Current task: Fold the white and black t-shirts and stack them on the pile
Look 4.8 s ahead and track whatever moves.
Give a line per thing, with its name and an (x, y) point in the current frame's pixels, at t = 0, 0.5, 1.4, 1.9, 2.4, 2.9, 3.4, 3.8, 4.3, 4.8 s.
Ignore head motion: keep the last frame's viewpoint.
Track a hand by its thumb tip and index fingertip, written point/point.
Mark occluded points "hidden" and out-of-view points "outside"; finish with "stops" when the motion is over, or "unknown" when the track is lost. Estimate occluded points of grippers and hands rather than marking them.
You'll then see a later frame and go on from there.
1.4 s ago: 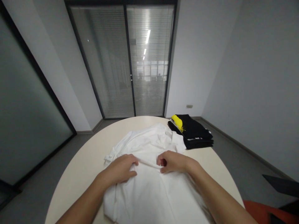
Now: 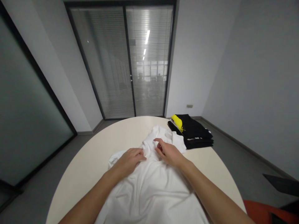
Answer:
white t-shirt: (152, 179) (152, 179) (153, 179) (152, 180) (153, 179) (146, 176) (144, 176) (139, 176) (140, 175) (136, 176)
left hand: (138, 161)/(146, 161) (144, 156)/(146, 150) (145, 156)/(149, 152) (142, 158)/(145, 152) (139, 154)/(141, 148) (122, 140)/(121, 148) (114, 140)/(114, 142) (97, 137)/(95, 133) (131, 146)/(126, 138) (127, 141)/(123, 136)
right hand: (157, 150)/(153, 142) (160, 155)/(159, 154) (161, 141)/(161, 142) (160, 151)/(156, 146) (166, 139)/(165, 136) (157, 154)/(154, 145) (156, 157)/(154, 143) (155, 161)/(153, 151) (153, 170)/(148, 155) (148, 162)/(145, 158)

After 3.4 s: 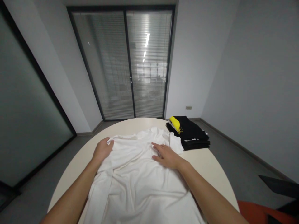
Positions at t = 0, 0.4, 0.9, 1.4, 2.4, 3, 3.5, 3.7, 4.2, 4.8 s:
white t-shirt: (141, 176) (137, 176) (137, 175) (134, 176) (130, 178) (131, 178) (121, 188) (121, 184) (120, 177) (117, 175)
left hand: (113, 141)/(112, 142) (96, 138)/(94, 133) (129, 146)/(125, 139) (125, 142)/(122, 137) (130, 146)/(123, 141) (132, 142)/(127, 137) (119, 160)/(112, 154) (122, 153)/(114, 148) (120, 145)/(114, 140) (125, 149)/(123, 141)
right hand: (154, 157)/(152, 144) (152, 161)/(151, 151) (150, 170)/(145, 155) (146, 162)/(142, 159) (145, 167)/(144, 155) (150, 156)/(149, 148) (139, 191)/(136, 165) (144, 166)/(145, 153) (165, 145)/(165, 143) (165, 159)/(165, 144)

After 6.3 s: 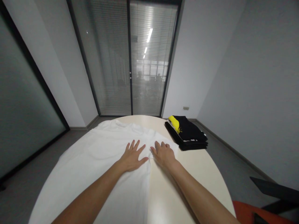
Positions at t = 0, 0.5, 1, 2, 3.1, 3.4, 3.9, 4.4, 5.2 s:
right hand: (153, 148)/(156, 143) (151, 140)/(156, 134) (151, 139)/(155, 133) (167, 138)/(169, 136) (169, 132)/(169, 131) (170, 127)/(169, 122) (160, 137)/(167, 125) (171, 141)/(168, 136) (145, 147)/(146, 129)

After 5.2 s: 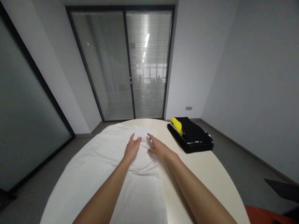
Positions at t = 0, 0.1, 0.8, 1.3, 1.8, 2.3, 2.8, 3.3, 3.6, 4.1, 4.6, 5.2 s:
left hand: (140, 137)/(134, 133) (141, 139)/(135, 133) (138, 141)/(138, 142) (137, 145)/(136, 139) (142, 146)/(140, 142) (143, 149)/(142, 141) (146, 149)/(142, 142) (148, 159)/(145, 147) (150, 157)/(144, 147) (153, 151)/(147, 142) (153, 150)/(148, 141) (164, 171)/(159, 157)
right hand: (149, 151)/(148, 133) (150, 150)/(150, 135) (154, 157)/(150, 152) (155, 155)/(154, 155) (154, 155)/(157, 155) (152, 148)/(157, 153) (155, 147)/(157, 151) (153, 148)/(152, 143) (150, 147)/(149, 143) (151, 144)/(152, 138) (153, 143)/(154, 137) (154, 144)/(156, 138)

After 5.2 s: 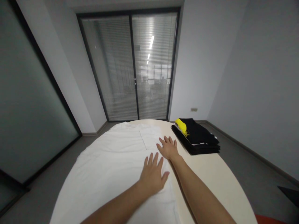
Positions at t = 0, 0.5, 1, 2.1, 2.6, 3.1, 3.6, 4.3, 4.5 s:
white t-shirt: (119, 172) (121, 169) (123, 168) (118, 171) (111, 170) (113, 171) (128, 174) (140, 174) (139, 173)
left hand: (168, 172)/(163, 157) (170, 208)/(176, 201) (180, 204)/(180, 204) (165, 208)/(167, 209) (141, 203)/(134, 204) (135, 211)/(151, 186) outside/(179, 194) outside outside
right hand: (158, 144)/(160, 138) (160, 140)/(162, 138) (163, 140)/(164, 143) (162, 142)/(161, 138) (138, 142)/(136, 134) (139, 150)/(136, 143) (156, 153)/(150, 147) (165, 152)/(159, 149) (164, 151)/(159, 148)

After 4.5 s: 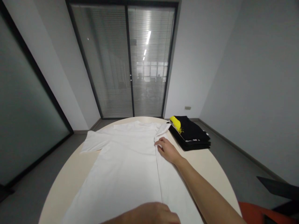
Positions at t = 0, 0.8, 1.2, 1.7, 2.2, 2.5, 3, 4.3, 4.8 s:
white t-shirt: (135, 170) (134, 170) (131, 169) (132, 165) (132, 160) stops
left hand: outside outside/(170, 220) (166, 222)/(165, 213) (157, 185)/(161, 171) (155, 186)/(158, 163) (156, 186)/(157, 163) (152, 175)/(157, 164) (152, 175)/(158, 163) (156, 184)/(159, 165)
right hand: (159, 147)/(154, 145) (158, 145)/(154, 144) (154, 144)/(150, 144) (169, 132)/(169, 126) (162, 123)/(161, 122) (159, 119)/(158, 118) (154, 122)/(157, 123) (158, 118)/(159, 117) (163, 121)/(163, 121)

